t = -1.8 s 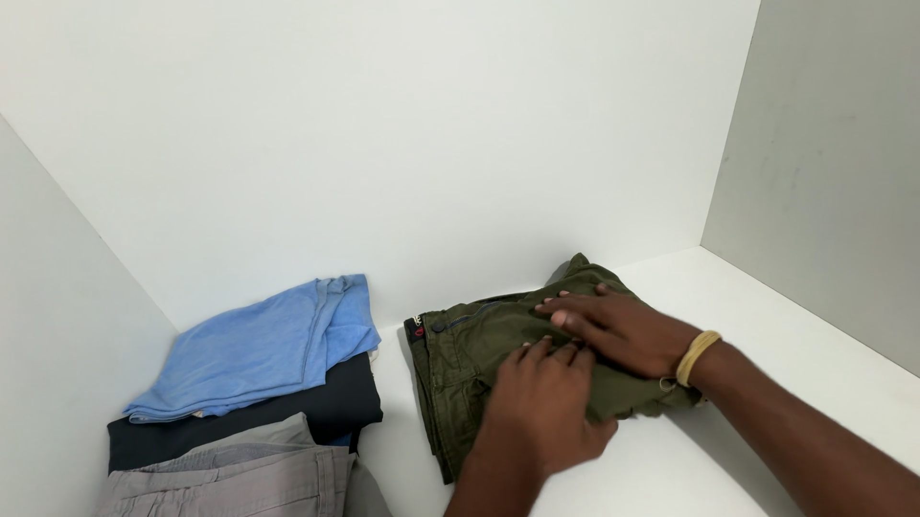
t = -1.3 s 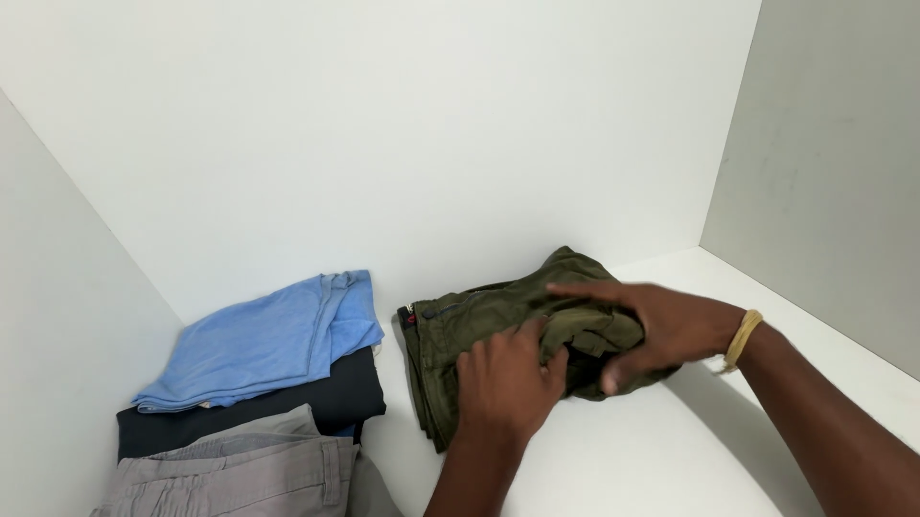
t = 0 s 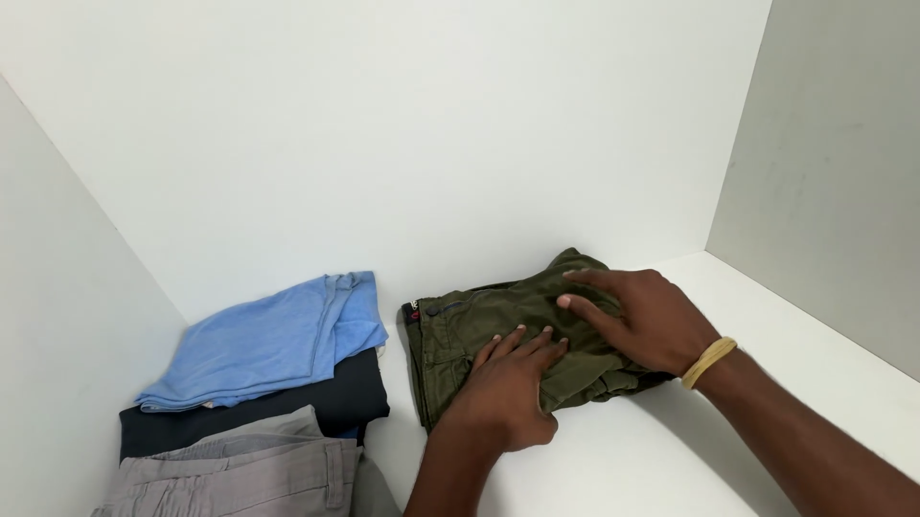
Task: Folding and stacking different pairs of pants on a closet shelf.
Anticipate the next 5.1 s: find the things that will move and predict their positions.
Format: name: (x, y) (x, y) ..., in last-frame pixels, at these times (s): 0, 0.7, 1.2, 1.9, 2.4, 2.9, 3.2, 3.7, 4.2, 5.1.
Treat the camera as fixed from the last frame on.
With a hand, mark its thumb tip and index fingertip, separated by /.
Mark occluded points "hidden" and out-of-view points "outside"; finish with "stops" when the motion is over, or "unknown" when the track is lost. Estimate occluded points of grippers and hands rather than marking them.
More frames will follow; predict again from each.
olive green cargo shorts: (532, 343) (524, 361) stops
left hand: (535, 419)/(560, 345) (563, 452)/(538, 336) (576, 353)/(524, 317) (537, 356)/(485, 322) (533, 359)/(482, 323) (533, 359)/(482, 323) (533, 357)/(483, 323) (625, 392)/(574, 328) (575, 365)/(534, 322) (522, 339)/(463, 322)
right hand: (564, 303)/(570, 286) (555, 360)/(551, 311) (560, 359)/(551, 312) (568, 323)/(575, 287) (545, 357)/(534, 315) (555, 340)/(568, 294) (572, 325)/(595, 287) (577, 315)/(598, 276) (570, 318)/(597, 281) (574, 324)/(598, 289)

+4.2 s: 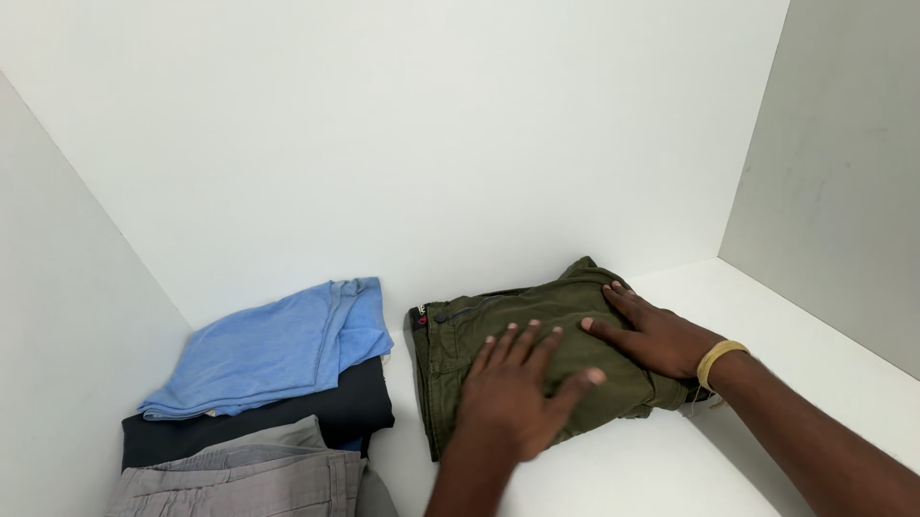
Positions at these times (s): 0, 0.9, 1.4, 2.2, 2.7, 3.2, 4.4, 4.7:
left hand: (597, 371)/(553, 326) (541, 343)/(479, 324) (534, 348)/(482, 324) (531, 345)/(484, 322) (531, 347)/(484, 322) (549, 346)/(500, 319) (587, 354)/(529, 326) (578, 346)/(521, 323)
right hand: (589, 324)/(616, 287) (593, 330)/(616, 295) (564, 368)/(541, 327) (562, 349)/(607, 294) (567, 351)/(572, 297) (578, 331)/(613, 290) (561, 388)/(551, 327) (555, 401)/(545, 344)

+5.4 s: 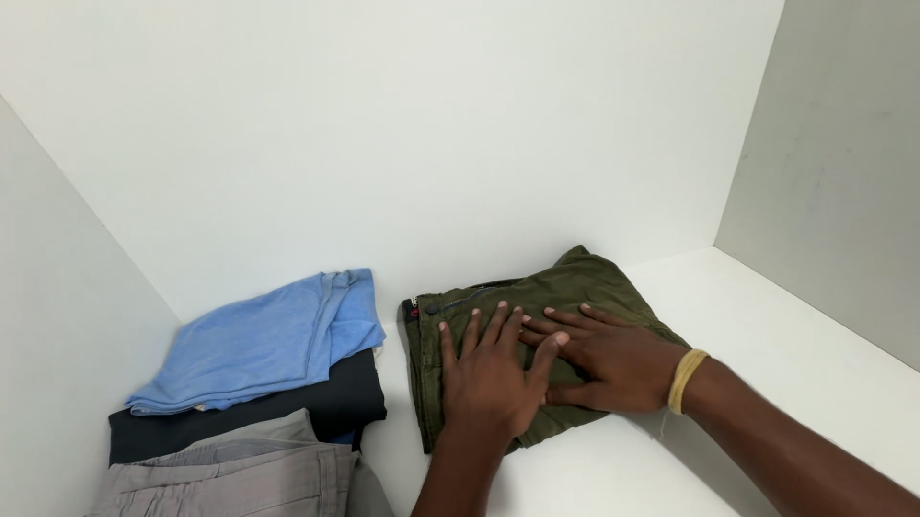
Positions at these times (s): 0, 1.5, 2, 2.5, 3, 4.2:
olive green cargo shorts: (539, 352) (539, 352) (539, 352) (546, 351) (564, 348) (589, 358)
left hand: (562, 341)/(514, 307) (490, 334)/(432, 322) (486, 333)/(428, 322) (479, 327)/(395, 315) (477, 315)/(462, 328) (498, 325)/(451, 333)
right hand: (540, 394)/(520, 330) (596, 300)/(600, 275) (595, 290)/(629, 271) (609, 284)/(627, 295) (635, 270)/(614, 293) (678, 341)/(662, 306)

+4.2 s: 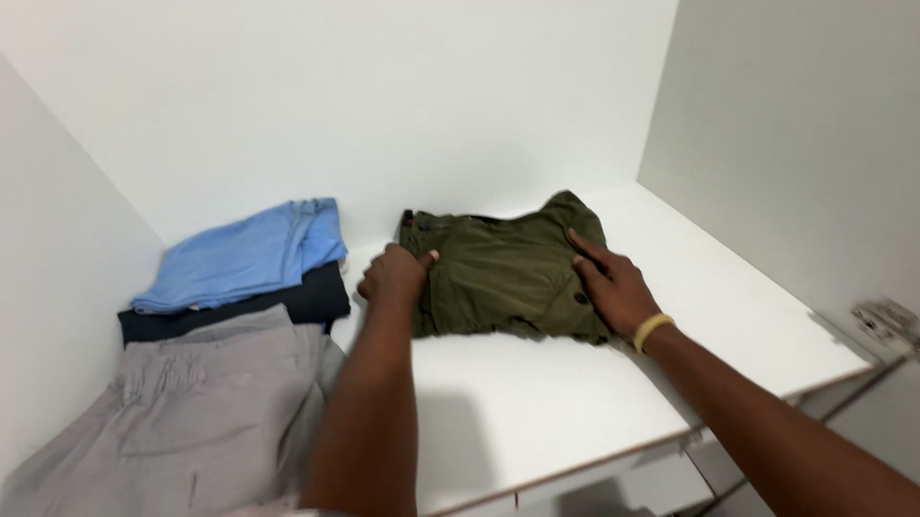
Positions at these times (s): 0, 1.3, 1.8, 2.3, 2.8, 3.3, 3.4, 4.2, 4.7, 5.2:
olive green cargo shorts: (506, 273) (515, 331) (522, 357) (526, 380) (531, 385) (494, 361) (465, 344) (218, 363) (203, 300) (225, 298)
left hand: (438, 255)/(399, 264) (475, 348)/(412, 326) (475, 376)/(405, 349) (485, 364)/(450, 357) (460, 349)/(398, 346) (445, 335)/(390, 273) (419, 318)/(363, 253) (190, 349)/(129, 267) (180, 288)/(119, 206) (193, 308)/(167, 248)
right hand: (577, 259)/(570, 233) (553, 405)/(592, 349) (535, 496)/(583, 389) (578, 339)/(614, 318) (555, 324)/(571, 308) (558, 308)/(550, 232) (527, 296)/(537, 209) (319, 308)/(331, 208) (285, 264)/(301, 177) (283, 281)/(304, 224)

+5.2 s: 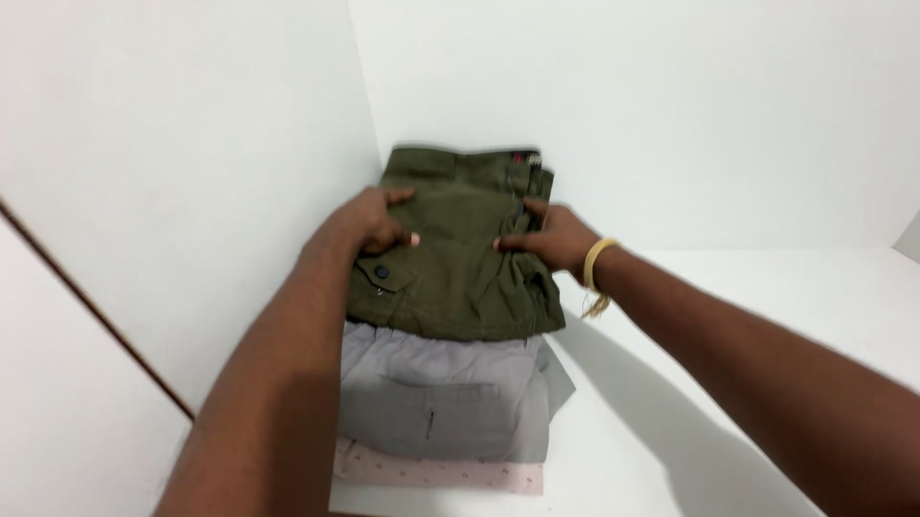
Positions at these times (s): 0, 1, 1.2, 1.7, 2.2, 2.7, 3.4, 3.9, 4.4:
olive green cargo shorts: (456, 243) (426, 214) stops
left hand: (415, 246)/(409, 193) (445, 206)/(416, 171) (455, 214)/(422, 174) (436, 211)/(416, 171) (445, 210)/(414, 173) (447, 209)/(413, 174) (438, 219)/(406, 173) (427, 196)/(407, 175) (453, 203)/(407, 181)
right hand: (496, 246)/(517, 204) (438, 207)/(453, 180) (444, 207)/(477, 176) (429, 202)/(428, 175) (436, 204)/(445, 176) (441, 204)/(492, 160) (403, 228)/(425, 180) (394, 262)/(416, 213) (393, 269)/(410, 223)

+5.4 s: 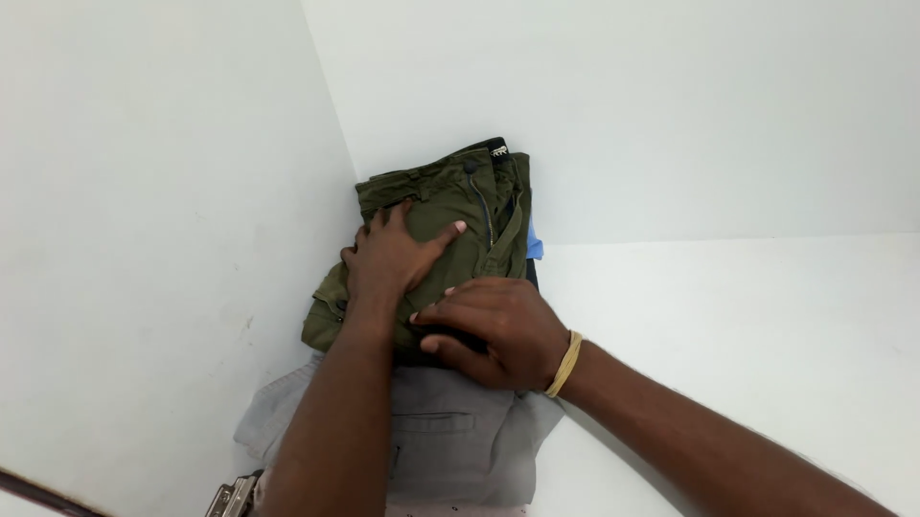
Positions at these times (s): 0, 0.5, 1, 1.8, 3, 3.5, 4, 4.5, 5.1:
light gray folded pants: (407, 428) (407, 428) (407, 428) (407, 428) (407, 428) (368, 430) (361, 442) (401, 439) (463, 446)
left hand: (463, 229)/(401, 200) (465, 225)/(404, 199) (433, 235)/(392, 214) (441, 351)/(399, 294) (435, 471)/(416, 405) (437, 482)/(406, 423) (450, 499)/(392, 415) (431, 510)/(355, 421) outside/(402, 457)
right hand: (429, 340)/(422, 324) (468, 365)/(438, 325) (468, 358)/(441, 332) (466, 466)/(454, 361) outside/(431, 468) (476, 512)/(420, 438) outside/(416, 468) (520, 505)/(470, 460) outside/(578, 478)

